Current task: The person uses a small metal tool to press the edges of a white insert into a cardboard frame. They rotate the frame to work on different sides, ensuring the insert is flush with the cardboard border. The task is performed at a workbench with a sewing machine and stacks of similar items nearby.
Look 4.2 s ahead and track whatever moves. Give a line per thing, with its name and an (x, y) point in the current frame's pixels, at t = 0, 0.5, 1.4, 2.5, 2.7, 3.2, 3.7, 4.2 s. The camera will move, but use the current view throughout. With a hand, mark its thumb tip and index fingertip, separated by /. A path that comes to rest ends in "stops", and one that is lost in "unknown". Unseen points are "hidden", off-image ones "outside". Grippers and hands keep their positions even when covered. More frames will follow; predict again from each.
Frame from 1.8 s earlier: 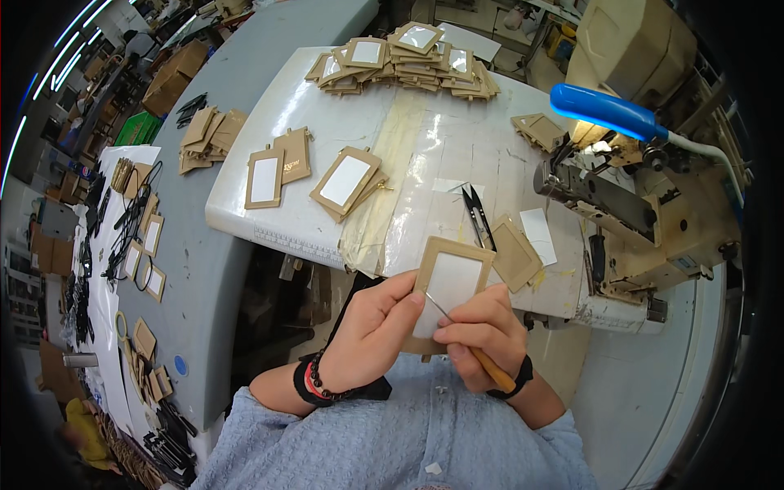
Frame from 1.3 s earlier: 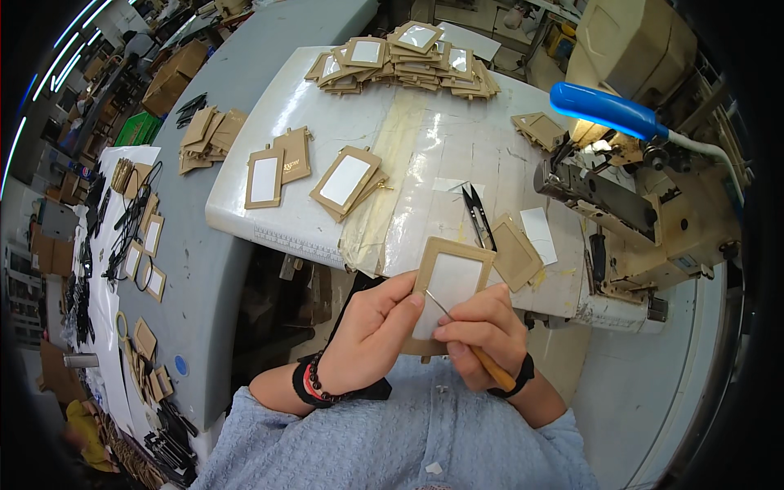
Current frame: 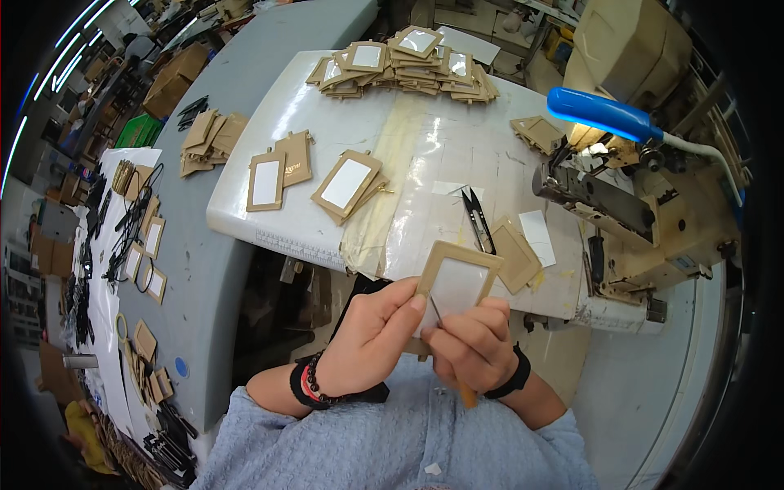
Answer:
tan card holder with white window: (451, 298) (445, 301) (443, 301) (421, 329) (438, 250) (404, 286) (410, 308) (411, 308)
wooden-handled metal awl: (456, 361) (467, 360) (461, 357) (489, 299) (506, 279) (525, 320) (494, 360) (490, 360)
left hand: (417, 301)/(437, 290) (418, 301)/(438, 295) (414, 298)/(432, 297) (417, 298)/(427, 292) (364, 269)/(419, 244) (422, 319)/(437, 289) (422, 341)/(437, 318) (421, 345)/(432, 313)
right hand: (437, 342)/(432, 335) (446, 351)/(439, 344) (439, 348)/(434, 339) (456, 302)/(447, 291) (479, 262)/(474, 244) (520, 324)/(488, 311) (474, 367)/(459, 361) (466, 365)/(456, 357)

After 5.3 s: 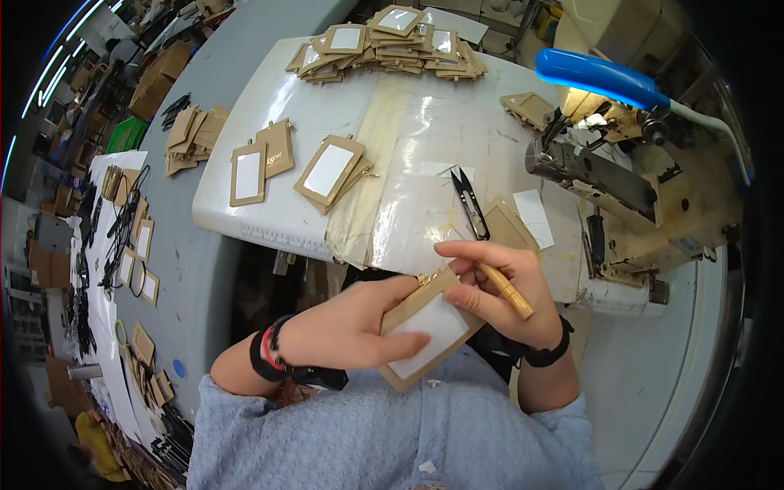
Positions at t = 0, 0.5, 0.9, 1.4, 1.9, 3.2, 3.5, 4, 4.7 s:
tan card holder with white window: (426, 331) (443, 254) (455, 256) (440, 275) (458, 316) (446, 310) (444, 301) stops
wooden-handled metal awl: (494, 277) (524, 273) (535, 298) (510, 338) (508, 340) (476, 338) (470, 334) (474, 332) (468, 335)
left hand: (416, 338)/(430, 292) outside outside (437, 302)/(442, 284) (442, 324)/(449, 313) (422, 314)/(436, 303) (416, 299)/(431, 294) (412, 292)/(427, 294) (411, 301)/(426, 300)
right hand: (454, 285)/(450, 241) (489, 259)/(498, 231) (508, 282)/(514, 246) (496, 323)/(513, 277) (485, 348)/(480, 334) (447, 349)/(454, 337) (441, 343)/(448, 333) (447, 336)/(453, 327) (439, 342)/(447, 331)

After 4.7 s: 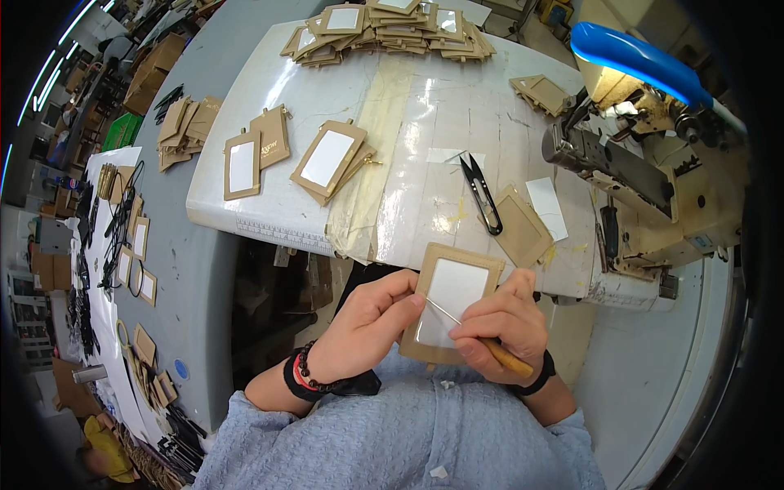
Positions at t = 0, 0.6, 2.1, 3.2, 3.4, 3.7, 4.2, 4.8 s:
left hand: (420, 300)/(436, 299) (423, 302)/(435, 304) (424, 300)/(426, 296) (418, 297)/(420, 301) (417, 297)/(419, 302) (416, 297)/(418, 303) (417, 305)/(422, 308) (417, 298)/(424, 307)

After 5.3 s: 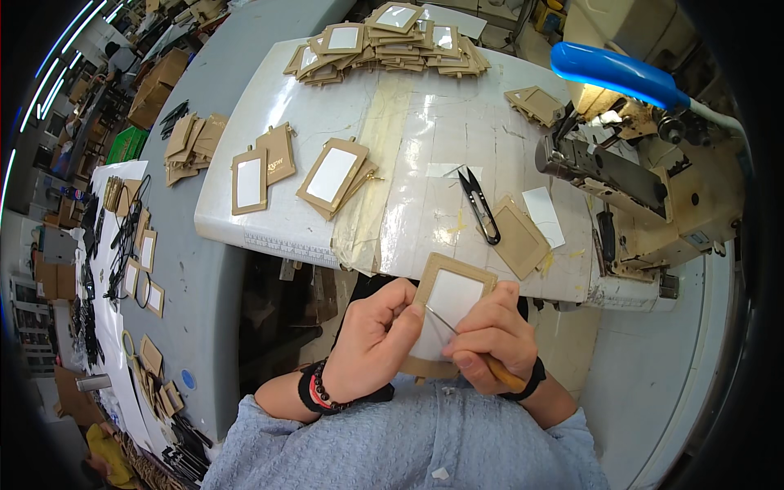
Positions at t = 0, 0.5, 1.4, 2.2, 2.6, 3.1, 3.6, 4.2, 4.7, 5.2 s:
tan card holder with white window: (446, 315) (448, 312) (448, 312) (458, 308) (462, 295) (460, 271) (459, 269) (463, 283) (462, 270) (459, 271)
wooden-handled metal awl: (478, 352) (470, 358) hidden (509, 316) (488, 346) (455, 358) (456, 356) (511, 310) (459, 366) (455, 364)
left hand: (418, 307)/(425, 316) (418, 305)/(423, 311) (419, 305)/(426, 313) (427, 318)/(434, 306) (429, 298)/(443, 303) (428, 291)/(438, 296) (430, 290)/(440, 291) (434, 301)/(438, 292) (430, 294)/(440, 295) (429, 295)/(438, 295)

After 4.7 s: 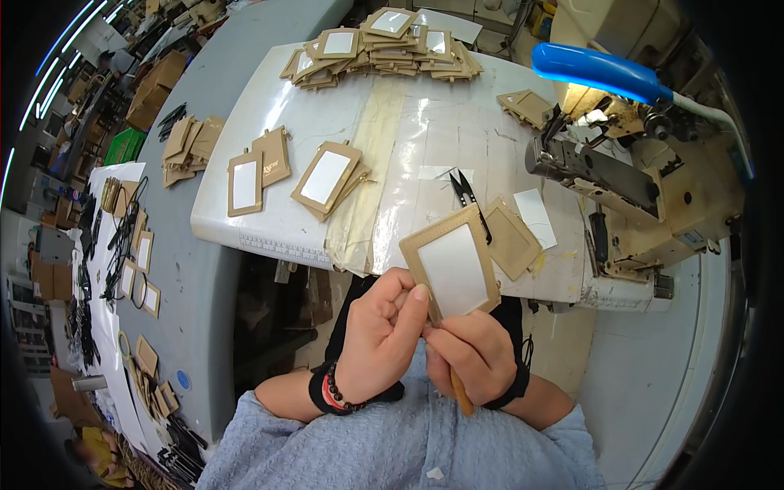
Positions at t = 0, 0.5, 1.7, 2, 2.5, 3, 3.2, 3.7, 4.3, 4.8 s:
tan card holder with white window: (452, 269) (449, 270) (458, 279) (457, 279) (455, 283) (456, 273) (455, 285) (452, 300) stops
wooden-handled metal awl: (450, 364) (446, 362) (462, 363) (462, 362) (497, 323) (456, 348) (470, 343) (487, 339) (487, 336) (480, 340)
right hand: (434, 343)/(434, 329) (431, 341)/(430, 326) (441, 346)/(443, 334) (439, 345)/(443, 331) (480, 316)/(462, 327) (441, 332)/(441, 327) (445, 333)/(452, 327) (460, 338)/(466, 331) (461, 333)/(465, 329) (457, 329)/(458, 326)

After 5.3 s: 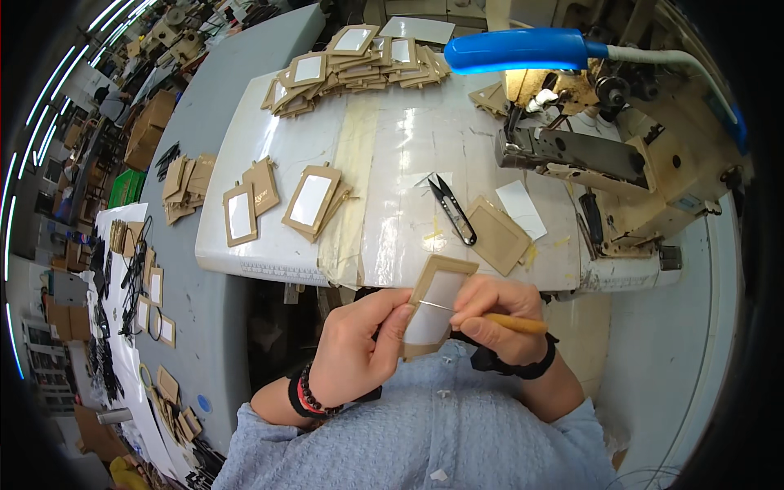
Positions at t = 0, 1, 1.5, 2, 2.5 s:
tan card holder with white window: (435, 307) (433, 309) (449, 324) (462, 337) (465, 336)
wooden-handled metal awl: (484, 317) (519, 357) (508, 291) stops
left hand: (406, 307)/(412, 293) (398, 298)/(407, 305) (412, 314)/(421, 318) (425, 336)/(426, 341) (429, 339)/(428, 342)
right hand: (461, 331)/(460, 326) (504, 354)/(486, 326) (480, 283)/(465, 293) (482, 289)/(470, 300) (484, 291)/(474, 297)

